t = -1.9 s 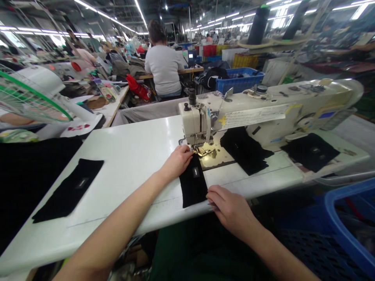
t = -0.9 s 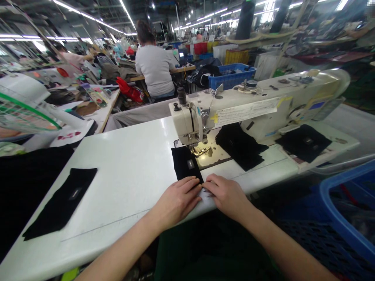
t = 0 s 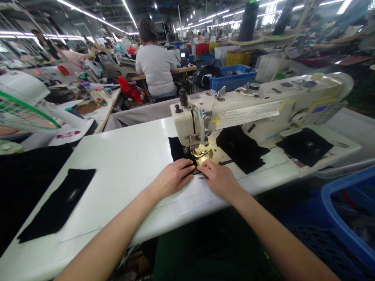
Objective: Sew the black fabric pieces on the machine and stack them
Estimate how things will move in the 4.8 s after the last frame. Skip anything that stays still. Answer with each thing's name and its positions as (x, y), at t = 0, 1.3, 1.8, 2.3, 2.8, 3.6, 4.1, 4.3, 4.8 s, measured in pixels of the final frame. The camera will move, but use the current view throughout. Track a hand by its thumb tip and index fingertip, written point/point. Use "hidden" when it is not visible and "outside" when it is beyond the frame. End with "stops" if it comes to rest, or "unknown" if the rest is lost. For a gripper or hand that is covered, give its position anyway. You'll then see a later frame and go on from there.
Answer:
black fabric piece with label: (179, 152) (173, 141) (147, 149) (138, 159) stops
black fabric piece with label: hidden (236, 148) (233, 155) (193, 184) (193, 190) (191, 190) (190, 186) stops
metal thread snips: (201, 175) (254, 154) (268, 176) (239, 183) (226, 205) (216, 225) (215, 219) (215, 219) (212, 214)
left hand: (193, 176)/(197, 170) (189, 160)/(192, 153) (168, 165)/(165, 160) (179, 170)/(180, 166) (189, 160)/(187, 164) (190, 163)/(192, 161) (189, 160)/(192, 158) stops
right hand: (204, 173)/(198, 170) (251, 151)/(248, 152) (247, 167)/(244, 154) (220, 183)/(221, 188) (210, 205)/(216, 213) (218, 210)/(205, 207) (213, 206)/(204, 202) (214, 206)/(204, 202) (211, 204)/(202, 201)

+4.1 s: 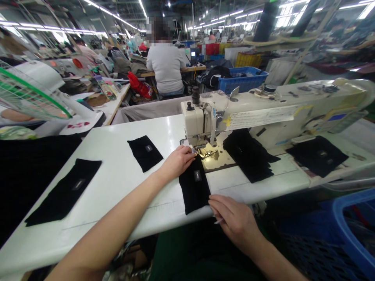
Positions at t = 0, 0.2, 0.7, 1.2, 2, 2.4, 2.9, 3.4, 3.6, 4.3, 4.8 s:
black fabric piece with label: (145, 153) (145, 153) (145, 153) (145, 153) (145, 153) (145, 153) (145, 153) (145, 153) (145, 153) (145, 153) (125, 150)
black fabric piece with label: (194, 185) (194, 184) (193, 183) (192, 173) (189, 159) (185, 149) (180, 140) (179, 139) (179, 139) (176, 144) (150, 142)
black fabric piece with label: hidden hidden hidden hidden hidden hidden hidden (247, 155) (247, 155) (249, 156) (267, 142)
metal thread snips: (219, 221) (218, 221) (215, 215) (218, 220) (208, 187) (202, 173) (209, 172) (267, 161) (271, 158) (274, 159) (305, 156)
left hand: (195, 159)/(197, 157) (194, 158)/(196, 157) (193, 157)/(195, 156) (203, 208)/(209, 201) (200, 188)/(204, 180) (197, 174)/(200, 169) (194, 161)/(197, 157) (194, 160)/(197, 155) (194, 160)/(197, 155) (185, 165)/(190, 157) (163, 160)/(165, 153)
right hand: (217, 208)/(208, 202) (218, 208)/(208, 202) (215, 206)/(206, 201) (224, 212)/(207, 199) (211, 183)/(200, 178) (206, 171)/(199, 166) (213, 171)/(205, 164) (262, 159)/(259, 152) (267, 155)/(260, 150) (266, 154)/(264, 151) (288, 146)/(285, 142)

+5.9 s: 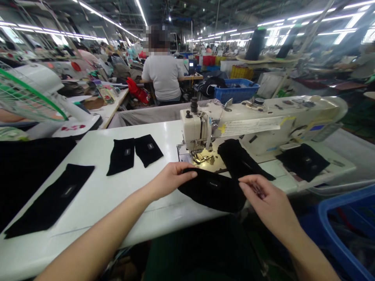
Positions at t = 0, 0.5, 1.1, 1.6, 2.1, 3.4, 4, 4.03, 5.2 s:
black fabric piece with label: (212, 190) (188, 197) (192, 195) (190, 191) (189, 190) (188, 178) (186, 165) (186, 165) (176, 143)
metal thread snips: (258, 190) (223, 215) (223, 218) (214, 225) (212, 223) (212, 220) (206, 196) (206, 195) (209, 180)
right hand: (242, 184)/(239, 184) (206, 211)/(204, 205) (210, 213)/(206, 209) (214, 212)/(202, 206) (213, 212)/(203, 207) (217, 213)/(204, 204) (211, 193)/(201, 188) (210, 192)/(200, 186) (213, 179)/(205, 174)

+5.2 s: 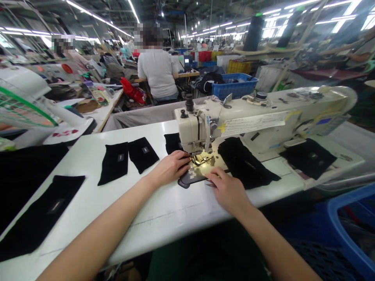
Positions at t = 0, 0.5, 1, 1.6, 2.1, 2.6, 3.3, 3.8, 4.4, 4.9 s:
black fabric piece with label: (143, 155) (143, 155) (143, 155) (143, 155) (143, 155) (138, 154) (131, 148) (133, 151) stops
black fabric piece with label: (173, 145) (173, 145) (173, 154) (170, 157) (170, 159) (173, 162) (141, 155) (139, 158) stops
black fabric piece with label: (246, 164) (237, 162) (242, 164) (243, 165) (242, 164) (244, 165) (244, 164) (227, 175) (212, 190) (207, 221)
metal thread snips: (210, 183) (253, 174) (271, 178) (270, 176) (270, 176) (273, 179) (273, 178) (255, 205) (252, 226) (237, 223)
left hand: (191, 166)/(194, 161) (189, 166)/(192, 160) (180, 177)/(186, 168) (175, 186)/(182, 176) (176, 185)/(179, 170) (166, 153)/(159, 152) (137, 143)/(132, 139) (221, 178)/(226, 189) (190, 186)/(182, 195) (212, 210)/(210, 195)
right hand: (214, 182)/(205, 177) (246, 170)/(245, 162) (262, 174)/(260, 171) (263, 175)/(262, 169) (265, 177)/(263, 168) (266, 177)/(264, 172) (268, 177)/(265, 172) (254, 195)/(242, 184) (252, 214)/(236, 202) (219, 218)/(217, 202)

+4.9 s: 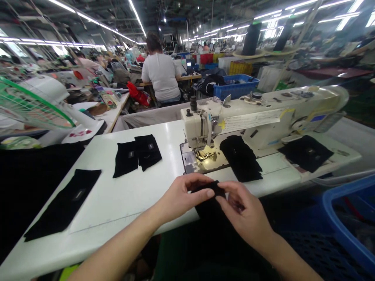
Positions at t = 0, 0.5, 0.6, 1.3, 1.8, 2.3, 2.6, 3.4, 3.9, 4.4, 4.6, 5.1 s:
black fabric piece with label: (209, 201) (202, 197) (198, 197) (193, 192) (219, 181) (207, 188) (198, 194) (195, 186) (195, 185) (194, 184) (195, 184) (192, 174)
metal thread snips: (234, 202) (230, 208) (233, 209) (241, 201) (256, 185) (247, 196) (228, 209) (220, 218) (220, 217) (217, 213) (217, 214) (218, 219)
left hand: (213, 191)/(211, 182) (201, 174)/(197, 176) (196, 169)/(194, 170) (185, 167)/(186, 167) (191, 170)/(192, 172) (186, 163)/(186, 167) (196, 163)/(194, 164) (195, 162)/(198, 160) (195, 161)/(198, 159) (194, 160)/(197, 158) (194, 164)/(198, 160) (204, 199)/(210, 191)
right hand: (220, 199)/(218, 186) (214, 209)/(214, 209) (216, 207)/(215, 206) (222, 203)/(224, 209) (246, 182)/(238, 182) (234, 188)/(233, 192) (215, 205)/(216, 201) (219, 206)/(207, 200) (217, 205)/(208, 202) (216, 203)/(208, 202) (217, 202)/(208, 201) (223, 208)/(209, 200)

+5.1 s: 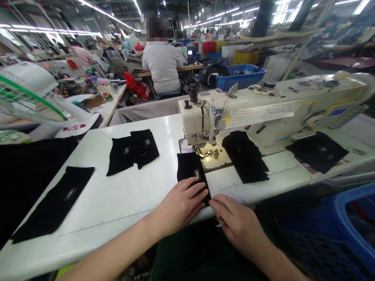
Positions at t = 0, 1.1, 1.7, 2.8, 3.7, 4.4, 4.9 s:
black fabric piece with label: (192, 174) (187, 156) (183, 148) (178, 138) (160, 147) (156, 148) (156, 148)
metal thread snips: (219, 225) (208, 185) (201, 171) (252, 172) (280, 167) (265, 164) (270, 162)
left hand: (204, 202)/(211, 193) (197, 178)/(204, 172) (196, 174)/(201, 172) (192, 160)/(197, 157) (165, 159)/(170, 149) (241, 198)/(249, 182) (255, 185)/(251, 161)
right hand: (225, 213)/(210, 204) (210, 183)/(204, 180) (204, 169)/(200, 166) (244, 167)/(239, 161) (270, 165)/(265, 161) (249, 162)/(254, 162) (259, 158)/(257, 166)

